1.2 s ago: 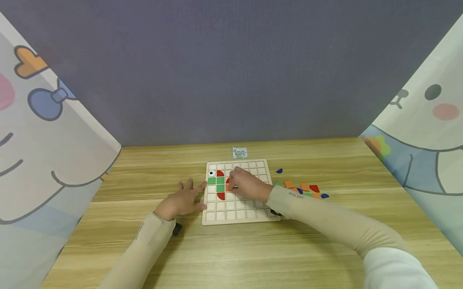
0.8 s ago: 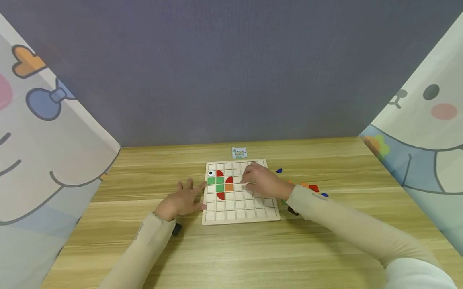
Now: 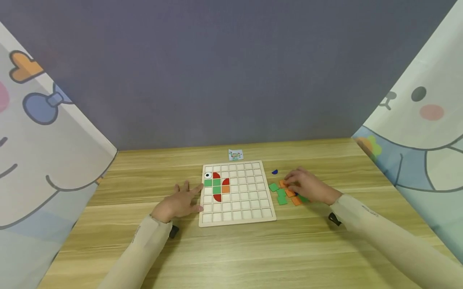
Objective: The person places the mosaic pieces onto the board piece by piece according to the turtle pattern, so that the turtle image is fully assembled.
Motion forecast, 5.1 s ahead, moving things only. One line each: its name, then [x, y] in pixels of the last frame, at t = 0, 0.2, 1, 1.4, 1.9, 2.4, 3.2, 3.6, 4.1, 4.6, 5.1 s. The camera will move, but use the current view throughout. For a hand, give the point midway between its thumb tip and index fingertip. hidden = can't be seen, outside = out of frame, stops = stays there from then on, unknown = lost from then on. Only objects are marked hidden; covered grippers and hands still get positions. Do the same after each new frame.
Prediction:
orange square tile: [283, 184] [282, 183] [281, 183] [250, 190] [227, 198] stops
green square tile: [281, 193] [281, 193] [281, 193] [281, 193] [281, 193] [281, 193] [281, 193] [281, 193] [279, 189] [277, 187] [242, 183]
right hand: [288, 189] [286, 188] [284, 188] [252, 197] [227, 206] [225, 206] [275, 188] [287, 195] [283, 193] [279, 193] [244, 187]

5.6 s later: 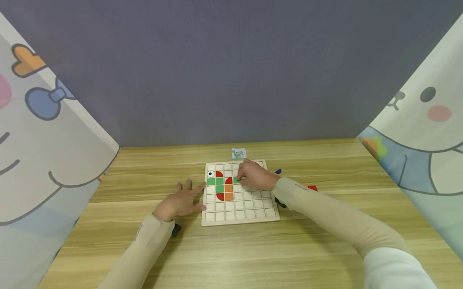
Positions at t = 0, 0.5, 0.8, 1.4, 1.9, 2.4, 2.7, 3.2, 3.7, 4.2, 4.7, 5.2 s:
orange square tile: [294, 194] [294, 194] [294, 194] [294, 194] [294, 194] [294, 194] [289, 187] [278, 186] [245, 188] [237, 188] stops
right hand: [238, 185] [242, 182] [263, 179] [285, 188] [285, 190] [298, 198] [293, 195] [279, 192] [246, 193] [238, 194] [246, 189] [282, 188]

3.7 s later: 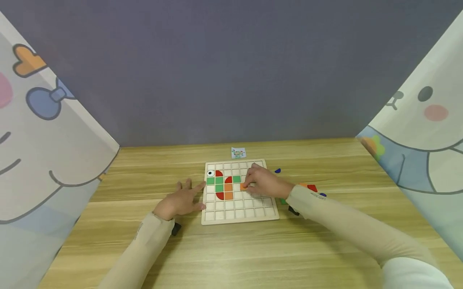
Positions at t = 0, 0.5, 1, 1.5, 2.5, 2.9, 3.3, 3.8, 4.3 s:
green square tile: [284, 201] [284, 201] [284, 201] [284, 201] [284, 200] [281, 196] [248, 196] [238, 195] [238, 195]
right hand: [245, 192] [237, 193] [246, 189] [281, 187] [289, 205] [285, 201] [251, 200] [241, 202] [241, 200]

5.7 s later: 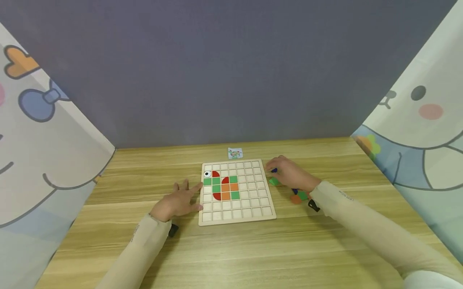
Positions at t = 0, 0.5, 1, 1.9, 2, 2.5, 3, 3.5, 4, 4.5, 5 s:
orange square tile: hidden hidden hidden [295, 176] [295, 176] [264, 178] [244, 178] stops
right hand: [269, 176] [293, 184] [287, 189] [299, 183] [299, 182] [266, 183] [244, 182] [245, 182] [275, 184] [279, 190] [270, 187]

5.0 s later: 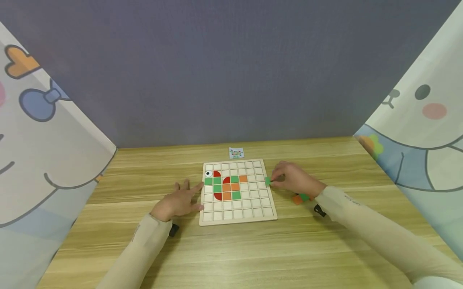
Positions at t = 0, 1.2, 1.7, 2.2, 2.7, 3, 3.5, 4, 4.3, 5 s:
green square tile: [268, 181] [244, 186] stops
orange square tile: [297, 200] [297, 200] [297, 200] [297, 200] [297, 200] [297, 200] [297, 200] [291, 202] [285, 202] [248, 194]
right hand: [271, 188] [253, 184] [281, 176] [279, 178] [287, 185] [300, 195] [305, 204] [296, 207] [289, 209] [248, 200]

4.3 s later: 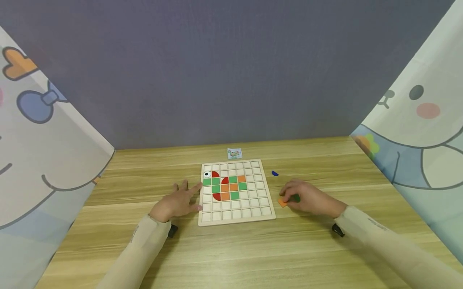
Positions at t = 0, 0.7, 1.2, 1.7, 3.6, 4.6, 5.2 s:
orange square tile: [283, 201] [246, 194] stops
red quarter-circle tile: [308, 186] [308, 186] [308, 186] [308, 186] [301, 178] [256, 177] [249, 178]
right hand: [287, 208] [247, 200] [244, 203] [256, 192] [304, 177] [256, 183] [248, 183]

